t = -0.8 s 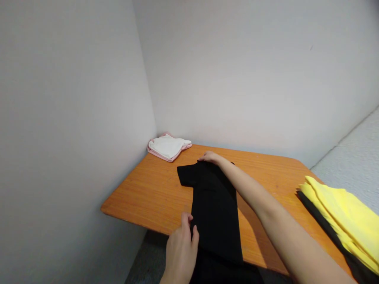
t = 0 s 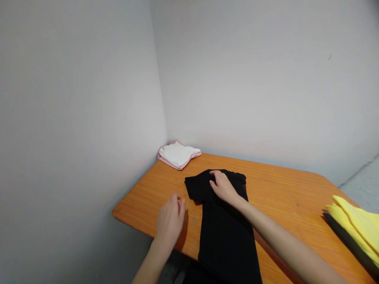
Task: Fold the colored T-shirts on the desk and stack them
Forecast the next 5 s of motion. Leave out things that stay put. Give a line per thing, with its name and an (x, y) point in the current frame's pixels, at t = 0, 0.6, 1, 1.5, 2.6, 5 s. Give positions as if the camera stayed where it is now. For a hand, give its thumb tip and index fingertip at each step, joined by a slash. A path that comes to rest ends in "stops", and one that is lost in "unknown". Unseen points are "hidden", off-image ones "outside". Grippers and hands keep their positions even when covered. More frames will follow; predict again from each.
black T-shirt with white lettering: (226, 225) (223, 222) (227, 226) (231, 237) (260, 232) outside
white T-shirt: (179, 154) (179, 154) (179, 154) (179, 154) (179, 154) (237, 240)
left hand: (185, 200)/(183, 202) (194, 175)/(190, 178) (223, 176)/(221, 182) (225, 213)/(231, 199) (247, 212)/(238, 209) (211, 233)/(208, 243)
right hand: (210, 181)/(209, 174) (202, 204)/(210, 188) (200, 229)/(208, 205) outside/(229, 242) (300, 236)/(302, 229) (332, 266)/(325, 248)

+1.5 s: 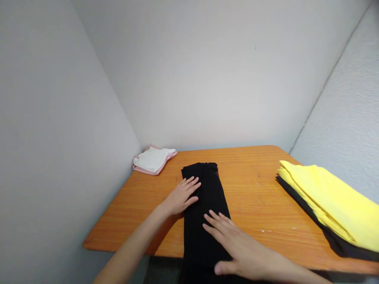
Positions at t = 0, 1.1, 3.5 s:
black T-shirt with white lettering: (206, 221) (228, 207) outside
white T-shirt: (153, 159) (153, 159) (212, 221)
left hand: (199, 201)/(203, 186) (216, 193)/(210, 193) (187, 224)/(187, 235)
right hand: (218, 274)/(204, 226) (255, 199)/(257, 192) (278, 213)/(274, 201)

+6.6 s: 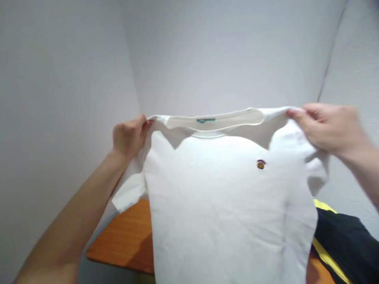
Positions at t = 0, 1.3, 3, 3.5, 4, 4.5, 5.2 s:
white T-shirt: (228, 209) (181, 222) (180, 228) (176, 239) (186, 239) (180, 227) (188, 228)
left hand: (153, 123)/(141, 126) (229, 237)/(231, 226) outside/(215, 282) unknown
right hand: (292, 114)/(298, 126) (235, 175)/(240, 174) (216, 152)/(218, 156) (156, 166)/(158, 168) (183, 190)/(186, 181) (189, 187)/(192, 179) (178, 186)/(186, 177)

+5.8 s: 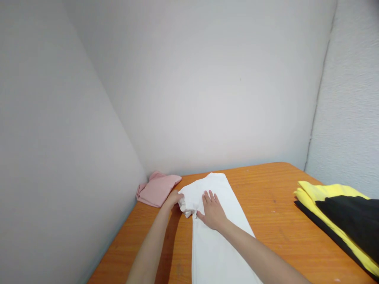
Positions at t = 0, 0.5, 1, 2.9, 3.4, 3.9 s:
white T-shirt: (219, 238) (229, 232) (229, 249) outside (235, 249) (243, 237)
right hand: (198, 211)/(203, 196) (195, 256)/(197, 226) (215, 280)/(207, 245) unknown

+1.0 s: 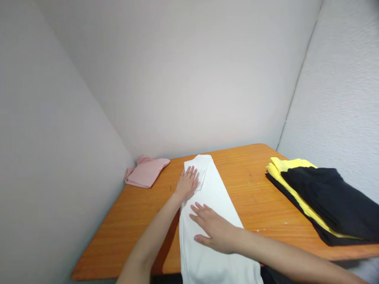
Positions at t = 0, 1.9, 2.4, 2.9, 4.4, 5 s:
white T-shirt: (210, 217) (225, 276) (214, 214) (222, 206) (290, 158) (290, 158)
pink T-shirt: (146, 171) (146, 171) (146, 171) (146, 171) (158, 165) (191, 193)
right hand: (197, 241)/(192, 216) outside (237, 193)/(233, 190) (245, 211)/(249, 209) unknown

